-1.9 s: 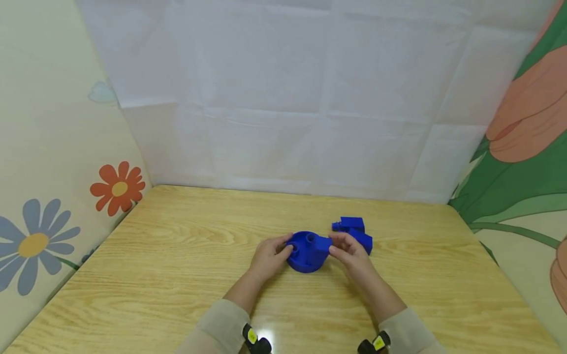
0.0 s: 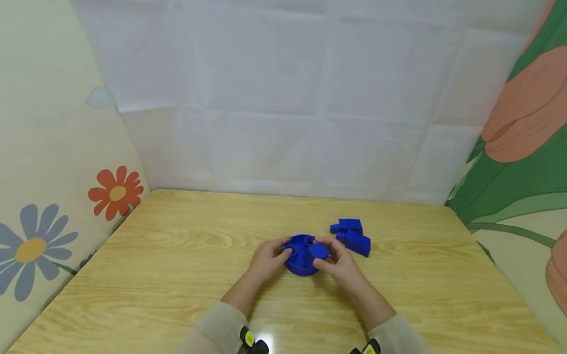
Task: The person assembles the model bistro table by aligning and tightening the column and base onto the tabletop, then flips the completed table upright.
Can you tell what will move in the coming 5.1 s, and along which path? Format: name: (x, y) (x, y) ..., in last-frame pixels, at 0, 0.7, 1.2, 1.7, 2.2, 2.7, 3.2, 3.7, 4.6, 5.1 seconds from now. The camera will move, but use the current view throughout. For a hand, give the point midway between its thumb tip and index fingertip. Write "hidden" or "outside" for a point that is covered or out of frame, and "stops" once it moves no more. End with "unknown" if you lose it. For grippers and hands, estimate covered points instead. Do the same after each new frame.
blue square leg with threaded tip: (316, 255) (316, 254) (313, 255) (299, 249) (294, 249) stops
blue square leg with threaded tip: (355, 243) (355, 243) (355, 241) (356, 240) (350, 232) (349, 237) (341, 239) (328, 243) (325, 247) (325, 249)
left hand: (274, 242) (292, 246) (299, 251) (281, 243) (287, 243) (281, 240) stops
right hand: (296, 248) (346, 230) (342, 239) (342, 237) (337, 231) (335, 231) (327, 229) (316, 233) (310, 239) (312, 239)

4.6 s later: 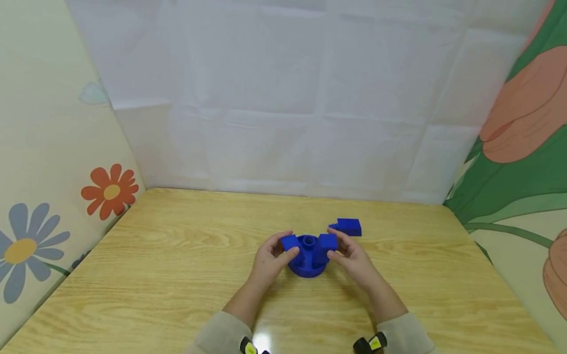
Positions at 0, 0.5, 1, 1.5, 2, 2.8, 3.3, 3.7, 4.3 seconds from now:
right hand: (309, 239) (311, 239) (308, 243) (313, 243) (303, 246) (299, 239) (296, 236) (300, 235) (307, 236)

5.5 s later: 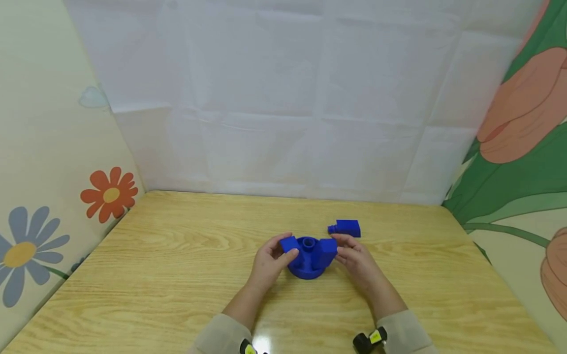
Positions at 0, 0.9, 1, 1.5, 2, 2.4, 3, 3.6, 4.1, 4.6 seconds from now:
blue square leg with threaded tip: (291, 248) (290, 248) (290, 248) (290, 247) (290, 247) (290, 247) (286, 239) (285, 237) stops
blue square leg with threaded tip: (325, 252) (325, 254) (325, 254) (324, 254) (324, 254) (324, 255) (315, 255) (308, 255) stops
left hand: (276, 241) (276, 241) (276, 241) (276, 241) (276, 241) (275, 240) (265, 231) (259, 230) (268, 236) (289, 247)
right hand: (315, 241) (305, 243) (304, 243) (304, 243) (303, 245) (303, 245) (297, 247) (311, 237) (334, 229) (336, 224)

